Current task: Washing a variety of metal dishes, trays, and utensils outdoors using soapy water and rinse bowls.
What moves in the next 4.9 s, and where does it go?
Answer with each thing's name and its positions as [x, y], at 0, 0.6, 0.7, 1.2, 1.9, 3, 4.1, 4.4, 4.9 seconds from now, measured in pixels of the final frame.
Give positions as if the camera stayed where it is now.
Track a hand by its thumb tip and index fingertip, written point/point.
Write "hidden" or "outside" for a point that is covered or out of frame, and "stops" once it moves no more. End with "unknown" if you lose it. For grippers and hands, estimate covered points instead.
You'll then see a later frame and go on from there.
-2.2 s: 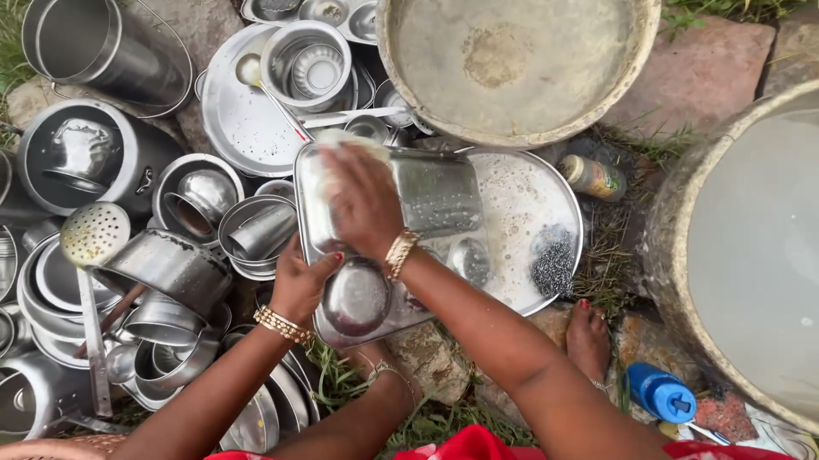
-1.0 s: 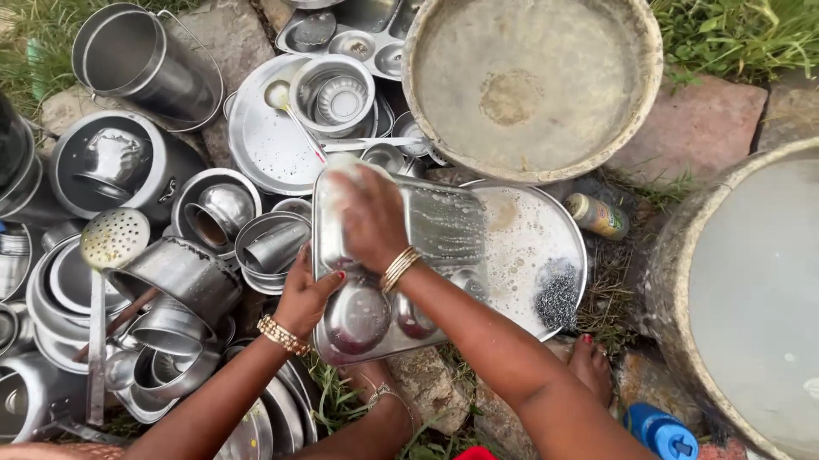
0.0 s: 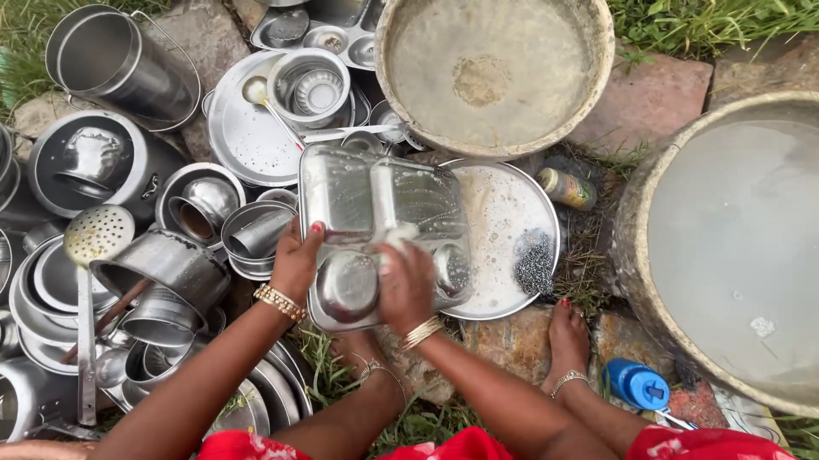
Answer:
steel compartment meal tray: [384, 234] [504, 244] [537, 238] outside [798, 243] [773, 264] [815, 116] outside outside
pale soapy scrubbing cloth: [397, 243] [456, 248] [462, 249] [506, 252] stops
left hand: [320, 224]/[320, 213] [443, 379]/[473, 289] [502, 357]/[534, 308] [698, 237]/[718, 197] [667, 241]/[652, 217] [730, 345]/[770, 326] [686, 71]/[685, 85] [717, 109]/[719, 120] [697, 241]/[677, 240]
right hand: [388, 268]/[381, 246] [628, 161]/[545, 188] [682, 156]/[612, 176] outside outside outside outside outside outside

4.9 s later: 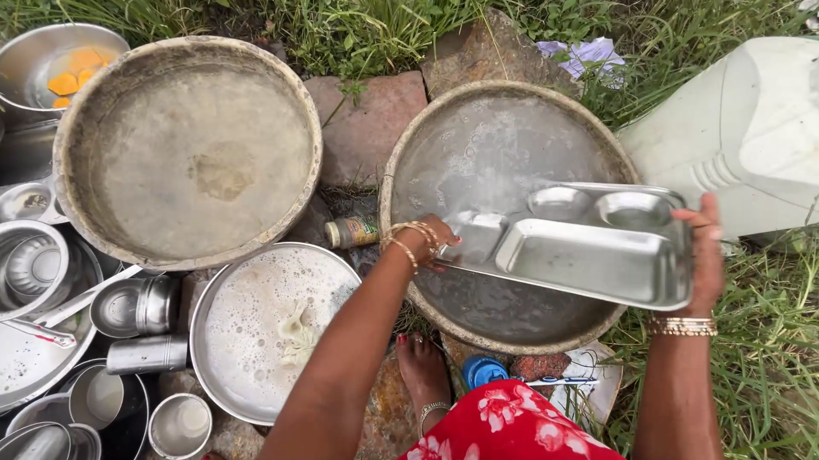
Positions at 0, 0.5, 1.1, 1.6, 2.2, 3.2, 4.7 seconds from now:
steel compartment meal tray: [569, 240] [549, 238] [589, 96] [422, 103] [291, 161] [23, 109] [304, 157]
left hand: [464, 235]/[456, 237] [435, 224]/[432, 210] [454, 124]/[473, 93] [295, 162]/[256, 133] [237, 223]/[211, 221] outside [230, 219]/[220, 210]
right hand: [715, 226]/[696, 212] [637, 273]/[642, 262] [554, 195]/[559, 186] [518, 130]/[536, 63] [348, 131]/[353, 94] [245, 134]/[237, 159] [342, 96]/[341, 61]

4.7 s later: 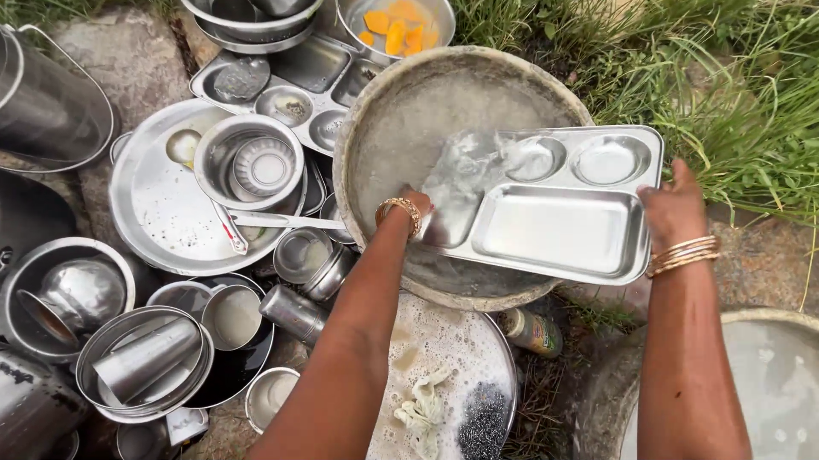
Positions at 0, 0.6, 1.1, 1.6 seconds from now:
steel compartment meal tray: [540, 204] [451, 104] [465, 90] [413, 79]
left hand: [429, 202]/[423, 187] [363, 75]/[355, 44] outside [250, 87]/outside
right hand: [637, 190]/[657, 160] [523, 161]/[521, 162] [486, 145]/[479, 141] [549, 129]/[538, 118]

